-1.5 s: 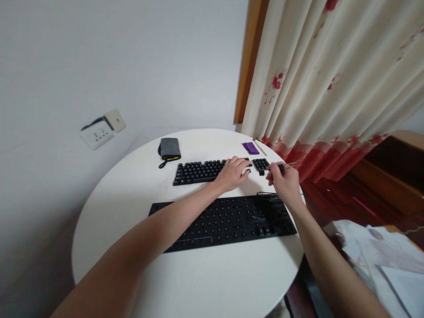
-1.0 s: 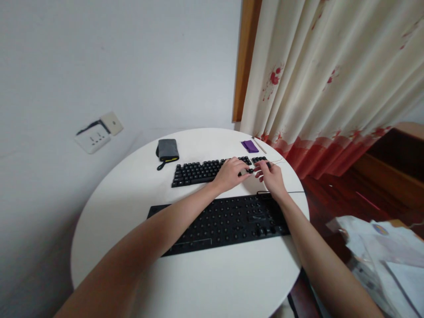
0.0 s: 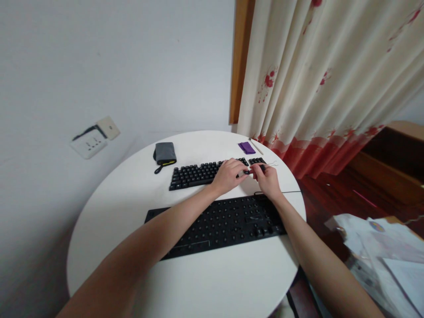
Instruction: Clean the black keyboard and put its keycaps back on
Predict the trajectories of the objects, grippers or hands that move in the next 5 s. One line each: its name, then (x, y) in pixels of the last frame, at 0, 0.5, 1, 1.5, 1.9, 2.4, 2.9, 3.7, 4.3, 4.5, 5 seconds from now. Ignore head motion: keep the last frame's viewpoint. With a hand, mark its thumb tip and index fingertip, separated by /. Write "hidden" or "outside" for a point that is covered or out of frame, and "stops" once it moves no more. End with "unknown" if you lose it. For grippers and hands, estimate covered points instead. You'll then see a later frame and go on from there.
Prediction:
wire keycap puller with black handle: (262, 167) (275, 163) (278, 164) (277, 164) (276, 164) (277, 164) (281, 205) (270, 227) (290, 208) (281, 169) (263, 164)
black keycap: hidden hidden hidden hidden hidden hidden hidden (262, 232) (264, 214) (261, 174) (247, 169)
left hand: (248, 175)/(247, 172) (247, 173)/(248, 170) (244, 175)/(244, 175) (243, 174)/(244, 175) (242, 175)/(243, 175) (241, 167)/(244, 167) (241, 169)/(245, 168) (242, 170)/(244, 170) (244, 169)/(248, 169) (248, 169)/(252, 164) (250, 173)/(252, 163)
right hand: (254, 163)/(250, 168) (270, 157)/(263, 164) (272, 157)/(264, 163) (271, 157)/(264, 163) (271, 157)/(264, 163) (271, 157)/(262, 162) (269, 200)/(271, 204) (259, 224)/(262, 231) (275, 199)/(275, 209) (270, 164)/(268, 172) (254, 162)/(250, 167)

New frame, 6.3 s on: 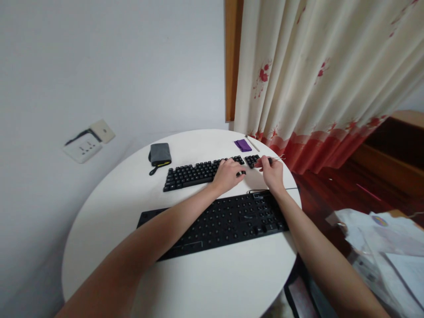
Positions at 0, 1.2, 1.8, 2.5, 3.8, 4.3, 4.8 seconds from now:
wire keycap puller with black handle: (270, 161) (268, 161) (268, 161) (267, 162) (278, 218) (277, 221) (274, 164)
black keycap: hidden hidden hidden hidden (260, 230) (259, 229) (254, 171)
left hand: (244, 175)/(245, 172) (244, 175)/(245, 172) (240, 176)/(239, 171) (239, 175)/(238, 173) (236, 166)/(237, 168) (236, 168)/(237, 170) (238, 164)/(243, 161)
right hand: (263, 154)/(257, 162) (261, 156)/(256, 163) (261, 156)/(256, 163) (260, 156)/(254, 164) (267, 212)/(270, 224) (265, 214)/(268, 226) (262, 159)/(261, 168)

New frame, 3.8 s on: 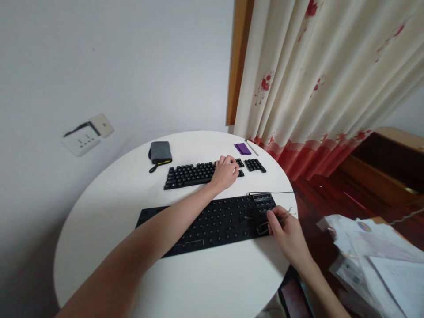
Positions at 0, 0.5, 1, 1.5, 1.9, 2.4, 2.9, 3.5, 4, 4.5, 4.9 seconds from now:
wire keycap puller with black handle: (278, 219) (277, 221) (276, 168) (257, 161) (256, 163) (258, 163) (276, 158) (276, 157) (276, 157) (275, 157) (291, 160)
black keycap: (260, 230) (259, 229) (256, 173) (243, 163) (243, 167) (242, 168) (248, 168) (245, 172) stops
left hand: (238, 168)/(239, 170) (237, 170)/(238, 173) (241, 166)/(245, 163) (242, 167)/(245, 162) (245, 172)/(245, 166) (243, 171)/(246, 169) (251, 172)/(253, 170) (247, 176)/(247, 175) (247, 176)/(246, 173) (247, 177)/(246, 171) (239, 153)/(243, 150)
right hand: (268, 212)/(270, 224) (266, 215)/(267, 227) (265, 162)/(263, 171) (248, 161)/(245, 164) (247, 164)/(245, 167) (250, 159)/(248, 165) (271, 150)/(265, 156) (271, 151)/(266, 156) (270, 151)/(265, 157) (269, 151)/(265, 157) (282, 154)/(282, 158)

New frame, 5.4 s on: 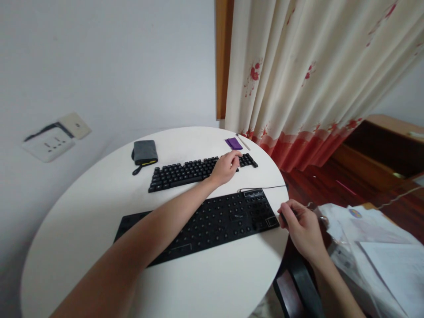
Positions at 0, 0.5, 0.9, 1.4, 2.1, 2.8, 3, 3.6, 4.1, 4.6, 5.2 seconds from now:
wire keycap puller with black handle: (291, 213) (288, 215) (277, 217) (277, 216) (267, 156) (255, 166) (258, 164) (278, 161) (279, 159) (278, 159) (287, 160)
black keycap: hidden hidden (260, 227) (259, 226) (249, 160) (241, 164) (241, 164) (241, 164) (246, 167) stops
left hand: (238, 159)/(243, 157) (238, 162)/(244, 161) (239, 163)/(245, 162) (239, 164)/(244, 164) (244, 160)/(249, 157) (248, 170)/(244, 162) (246, 170)/(248, 161) (243, 165)/(245, 163) (247, 169)/(247, 168) (246, 168)/(246, 167) (240, 155)/(244, 156)
right hand: (280, 204)/(280, 216) (274, 207)/(277, 222) (263, 212)/(268, 224) (264, 210)/(266, 223) (257, 150)/(256, 157) (247, 162)/(243, 164) (250, 159)/(245, 163) (275, 151)/(265, 157) (276, 151)/(266, 156) (276, 151)/(265, 157) (282, 153)/(272, 158)

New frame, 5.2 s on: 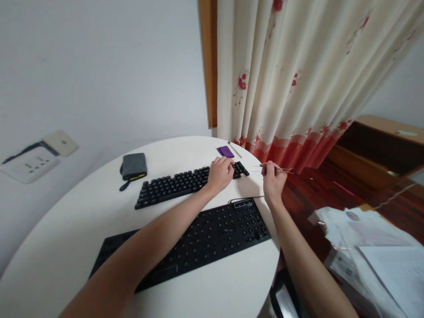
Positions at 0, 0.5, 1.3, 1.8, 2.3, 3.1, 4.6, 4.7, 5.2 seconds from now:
wire keycap puller with black handle: (275, 169) (281, 222) (287, 213) (256, 162) (254, 167) (261, 165) (267, 165) (267, 164) (278, 157)
black keycap: (258, 235) (258, 235) (261, 221) (239, 166) (238, 167) (241, 172) (243, 174) stops
left hand: (230, 165)/(235, 166) (235, 170)/(240, 171) (236, 172)/(241, 173) (236, 165)/(240, 159) (239, 171)/(241, 166) (243, 174)/(245, 171) (243, 176)/(246, 164) (243, 177)/(246, 164) (221, 160)/(223, 152)
right hand: (270, 162)/(261, 168) (269, 215)/(273, 231) (276, 204)/(273, 218) (248, 156)/(246, 161) (245, 163)/(240, 164) (255, 160)/(249, 163) (265, 156)/(256, 163) (264, 156)/(256, 163) (278, 152)/(267, 150)

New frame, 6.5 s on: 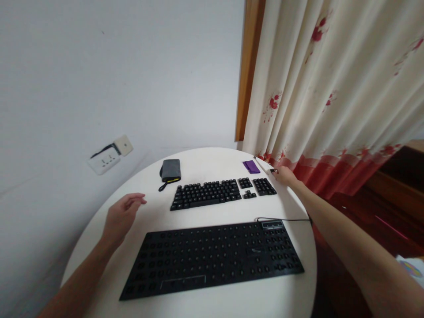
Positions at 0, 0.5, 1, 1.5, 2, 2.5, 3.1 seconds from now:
left hand: (141, 201)/(143, 197) (143, 200)/(144, 196) (146, 200)/(147, 197) (147, 201)/(149, 197) (149, 254)/(149, 246) (154, 206)/(154, 203) (178, 174)/(174, 171)
right hand: (273, 173)/(272, 173) (275, 189)/(275, 181) (272, 193)/(272, 184) (272, 192)/(273, 183) (262, 198)/(258, 196) (213, 212)/(209, 213) (213, 222)/(204, 222)

